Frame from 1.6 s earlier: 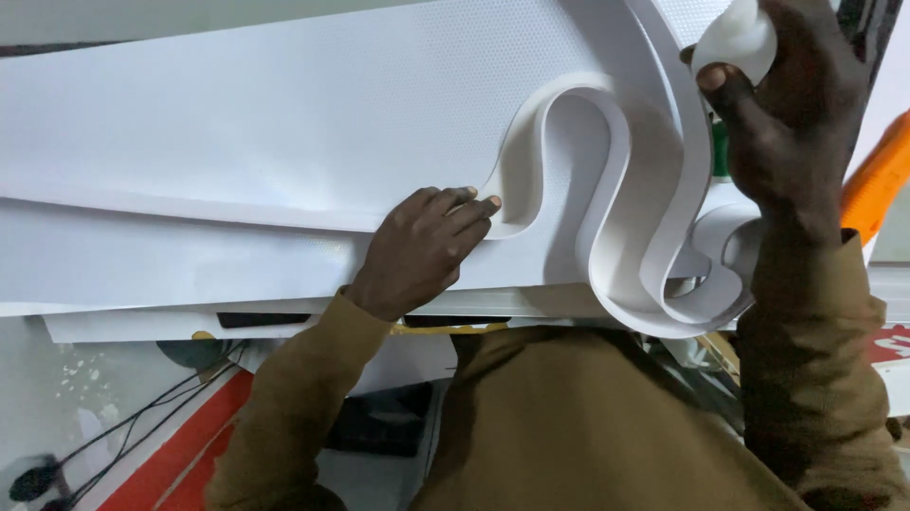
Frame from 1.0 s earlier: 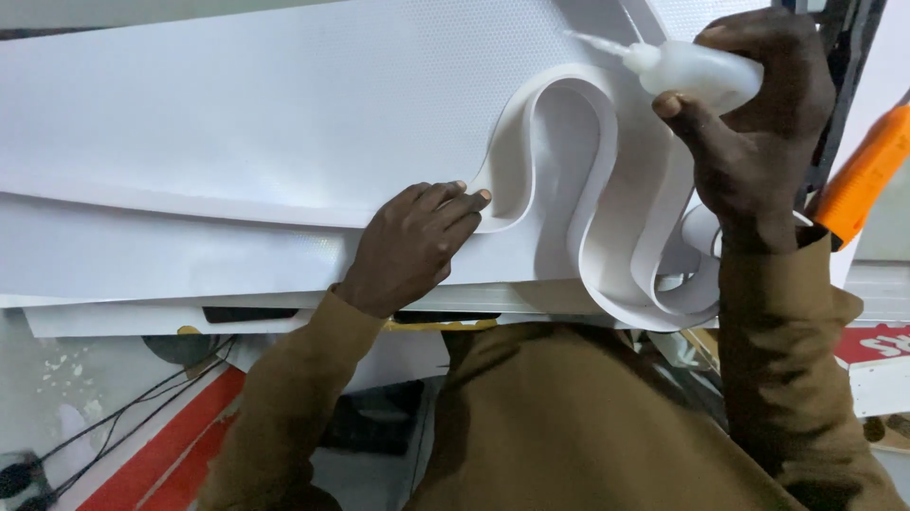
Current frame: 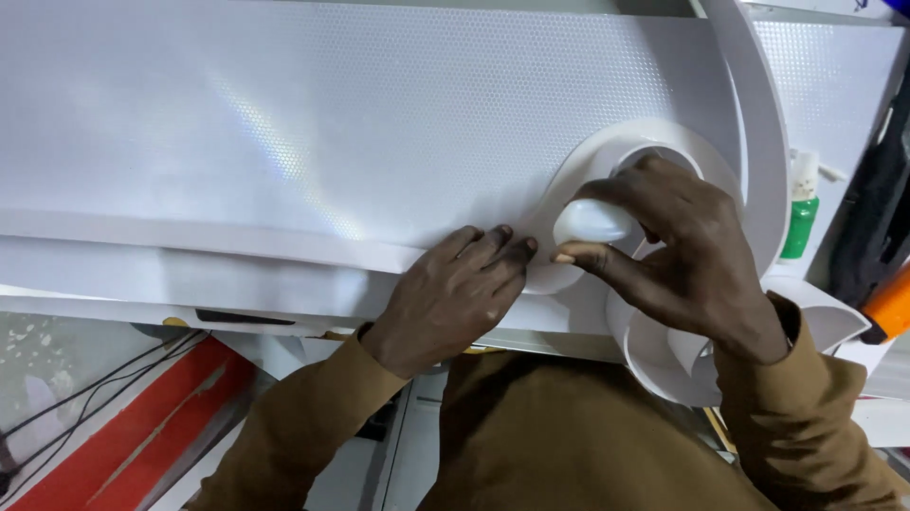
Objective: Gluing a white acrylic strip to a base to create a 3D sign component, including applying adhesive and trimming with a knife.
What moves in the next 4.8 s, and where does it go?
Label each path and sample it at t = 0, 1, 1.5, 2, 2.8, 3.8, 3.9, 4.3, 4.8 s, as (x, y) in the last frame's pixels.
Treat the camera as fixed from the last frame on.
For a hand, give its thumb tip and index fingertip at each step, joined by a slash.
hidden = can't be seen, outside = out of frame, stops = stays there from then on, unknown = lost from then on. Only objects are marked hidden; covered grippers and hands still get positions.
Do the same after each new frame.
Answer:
translucent white glue bottle: (593, 227) (584, 222) (883, 223) (895, 131) (859, 146) stops
small green spray bottle: (801, 216) (801, 216) (801, 216) (801, 216) (794, 210) (696, 320) (637, 323) (604, 309) (626, 326)
white S-shaped sign letter with long acrylic strips: (675, 284) (671, 278) (687, 287) (685, 288) (683, 288) (670, 304) (675, 301) (676, 299) (685, 309)
left hand: (506, 267)/(529, 256) (501, 269)/(522, 259) (490, 268)/(519, 264) (469, 259)/(521, 262) (472, 261)/(527, 261) (500, 276)/(512, 273) (500, 279)/(511, 275) (499, 275)/(508, 273) (503, 283)/(512, 281)
right hand: (557, 256)/(580, 198) (556, 245)/(571, 198) (811, 236)/outside (841, 145)/(897, 96) (794, 205)/(817, 187) (699, 290)/(646, 283) (637, 278)/(615, 318) (597, 262)/(605, 317) (616, 279)/(610, 325)

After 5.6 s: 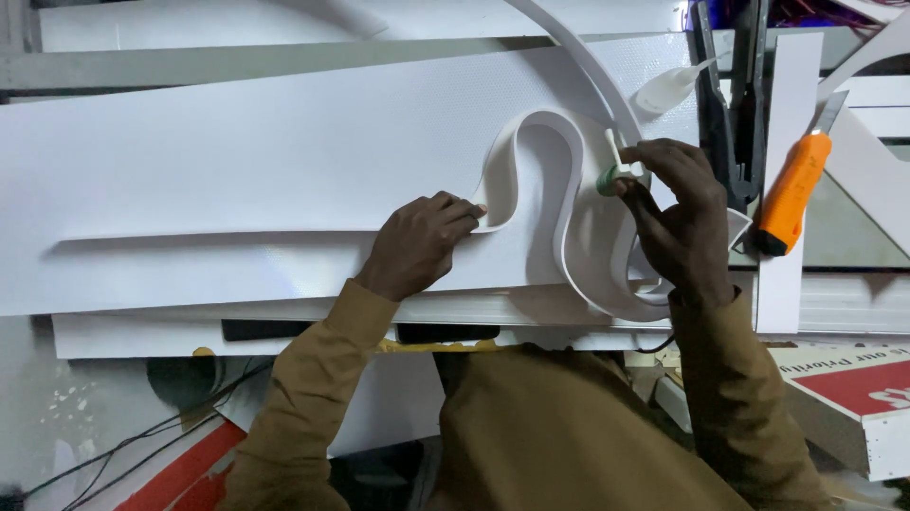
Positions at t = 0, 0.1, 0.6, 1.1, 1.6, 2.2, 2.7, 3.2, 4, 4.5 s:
white S-shaped sign letter with long acrylic strips: (597, 227) (596, 227) (596, 226) (597, 227) (596, 226) (599, 224) (602, 219) (580, 209) stops
left hand: (459, 232)/(470, 233) (459, 231)/(470, 232) (460, 230)/(470, 232) (457, 232)/(472, 232) (441, 228)/(479, 218) (462, 232)/(470, 232) stops
right hand: (620, 177)/(622, 151) (622, 175)/(624, 153) (619, 181)/(626, 152) (615, 188)/(624, 156) (639, 199)/(687, 144) (577, 242)/(570, 232) (512, 273)/(495, 246) (541, 53)/outside (502, 92)/(477, 81) (489, 111)/(484, 53)

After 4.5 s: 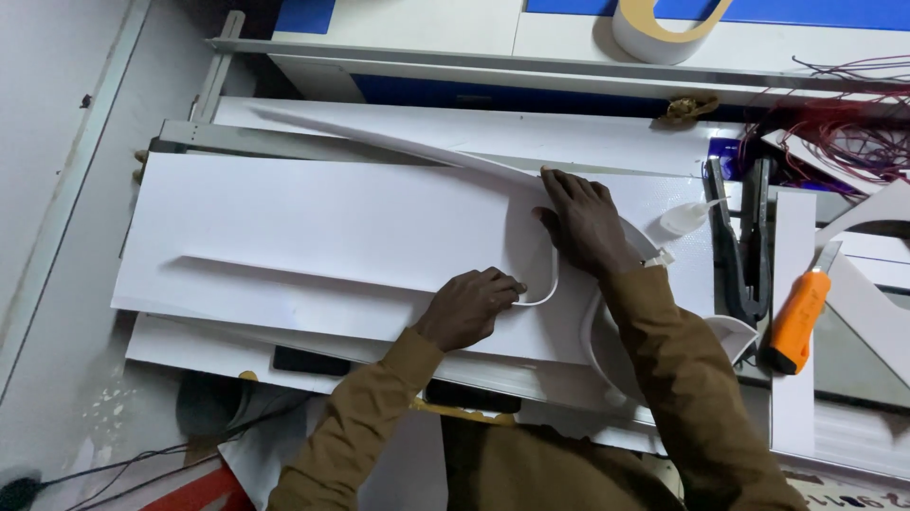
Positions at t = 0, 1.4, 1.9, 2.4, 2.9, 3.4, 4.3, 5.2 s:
white S-shaped sign letter with long acrylic strips: (609, 301) (608, 303) (604, 299) (621, 304) (628, 313) (615, 298) (613, 273) (600, 270)
left hand: (508, 302)/(509, 308) (502, 300)/(508, 308) (508, 299)/(509, 304) (501, 305)/(508, 307) (502, 314)/(510, 319) (499, 331)/(510, 323) (509, 331)/(509, 314) (483, 348)/(496, 327)
right hand: (540, 211)/(543, 170) (543, 212)/(544, 169) (542, 209)/(546, 170) (581, 300)/(573, 283) (578, 348)/(576, 326) (589, 339)/(579, 326) (552, 309)/(534, 307) (541, 304)/(527, 305)

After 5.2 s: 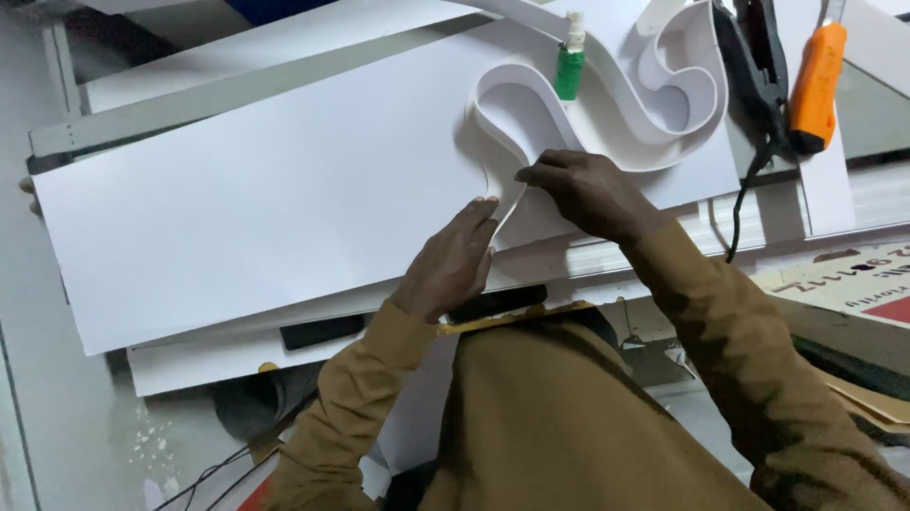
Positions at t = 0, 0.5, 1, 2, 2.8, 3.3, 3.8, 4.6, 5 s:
white S-shaped sign letter with long acrylic strips: (591, 114) (598, 117) (594, 122) (605, 123) (595, 105) (597, 108) (602, 112) (596, 109) (596, 91)
left hand: (492, 249)/(497, 223) (495, 243)/(497, 225) (504, 262)/(505, 221) (460, 218)/(489, 212) (483, 211)/(506, 206) (477, 222)/(502, 210) (479, 208)/(499, 210) (472, 201)/(500, 199) (489, 199)/(503, 205)
right hand: (537, 178)/(523, 185) (595, 194)/(590, 174) (557, 227)/(546, 192) (555, 202)/(538, 166) (550, 235)/(538, 208) (543, 243)/(533, 213) (526, 264)/(513, 247) (540, 169)/(534, 138) (528, 161)/(535, 125)

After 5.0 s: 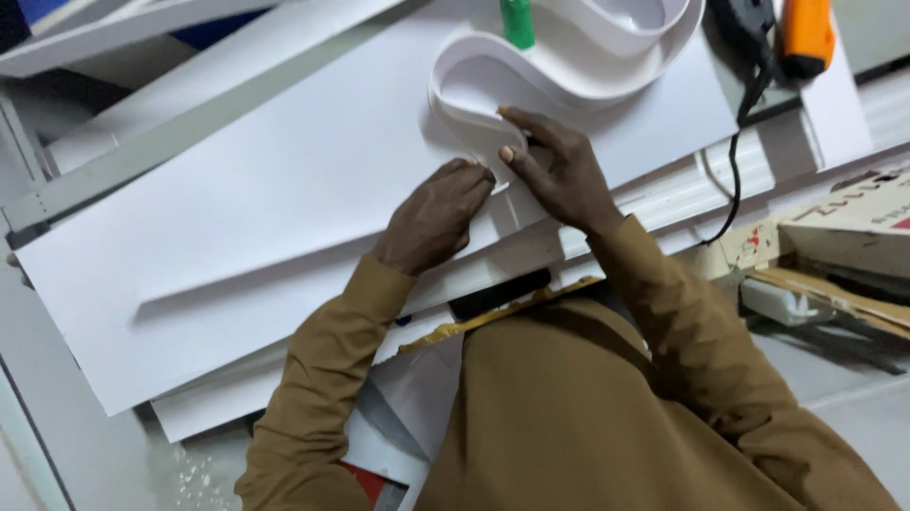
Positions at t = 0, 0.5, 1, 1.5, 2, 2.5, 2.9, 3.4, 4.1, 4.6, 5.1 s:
translucent white glue bottle: hidden outside outside outside outside outside outside outside outside outside (682, 19)
white S-shaped sign letter with long acrylic strips: (560, 60) (564, 57) (573, 51) (551, 62) (525, 83) (523, 87) (521, 74) (512, 56) (515, 83) (521, 53) (535, 55)
left hand: (470, 196)/(486, 198) (473, 213)/(494, 190) (468, 214)/(485, 208) (488, 223)/(496, 210) (496, 248)/(496, 225) (471, 242)/(488, 235) (482, 224)/(495, 170) (486, 192)/(433, 122) (442, 164)/(441, 133) (482, 177)/(443, 116) (492, 172)/(451, 120)
right hand: (501, 150)/(501, 110) (490, 147)/(483, 111) (422, 18)/outside (408, 55)/(391, 58) (389, 104)/(356, 83) (382, 113)/(359, 83) (395, 121)/(356, 71) (378, 54)/(362, 47) outside/(419, 3) outside (664, 54)/outside

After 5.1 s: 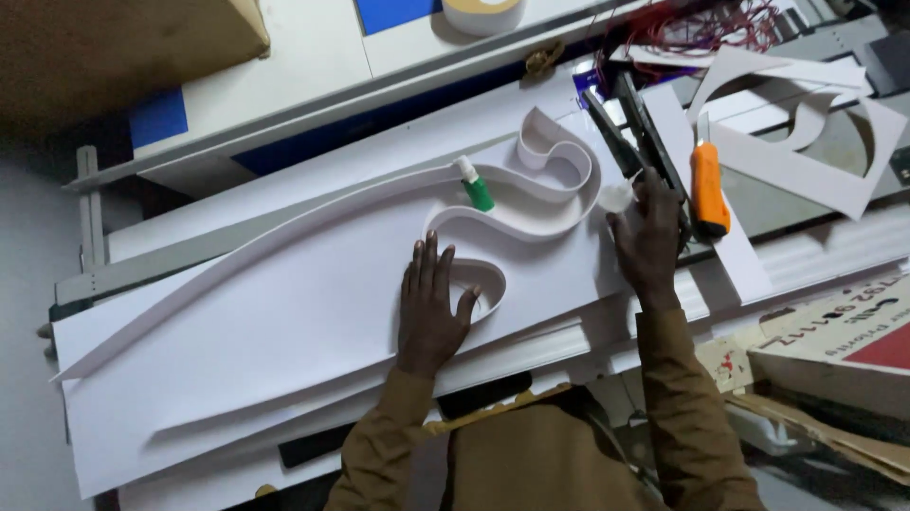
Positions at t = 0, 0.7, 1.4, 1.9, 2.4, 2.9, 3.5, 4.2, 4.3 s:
white S-shaped sign letter with long acrylic strips: (515, 210) (508, 199) (511, 197) (509, 195) (513, 197) (516, 192) (516, 190) stops
left hand: (480, 288)/(452, 248) (496, 280)/(457, 247) (477, 337)/(481, 309) (479, 326)/(485, 309) (489, 327)/(488, 311) (506, 330)/(502, 307) (492, 333)/(511, 307) (499, 322)/(504, 306) (496, 323)/(502, 305)
right hand: (607, 216)/(649, 168) (512, 337)/(509, 306) (498, 358)/(488, 322) (517, 358)/(508, 331) (518, 346)/(504, 320) (535, 339)/(533, 308) (512, 353)/(522, 298) (534, 350)/(537, 301) (527, 347)/(534, 295)

